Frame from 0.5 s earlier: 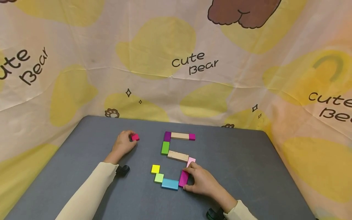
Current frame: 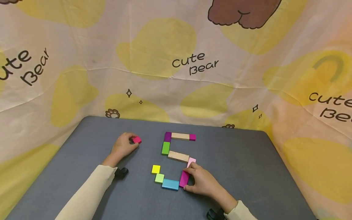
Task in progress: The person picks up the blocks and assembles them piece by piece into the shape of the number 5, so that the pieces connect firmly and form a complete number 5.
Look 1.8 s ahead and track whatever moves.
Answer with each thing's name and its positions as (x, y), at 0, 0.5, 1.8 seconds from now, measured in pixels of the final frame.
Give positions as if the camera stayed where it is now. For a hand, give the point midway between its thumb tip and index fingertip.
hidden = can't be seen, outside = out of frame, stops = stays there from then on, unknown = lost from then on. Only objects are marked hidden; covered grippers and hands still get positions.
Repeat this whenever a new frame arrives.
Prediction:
small red cube block: (137, 141) (142, 148) (153, 161)
left hand: (135, 141) (140, 149) (151, 162)

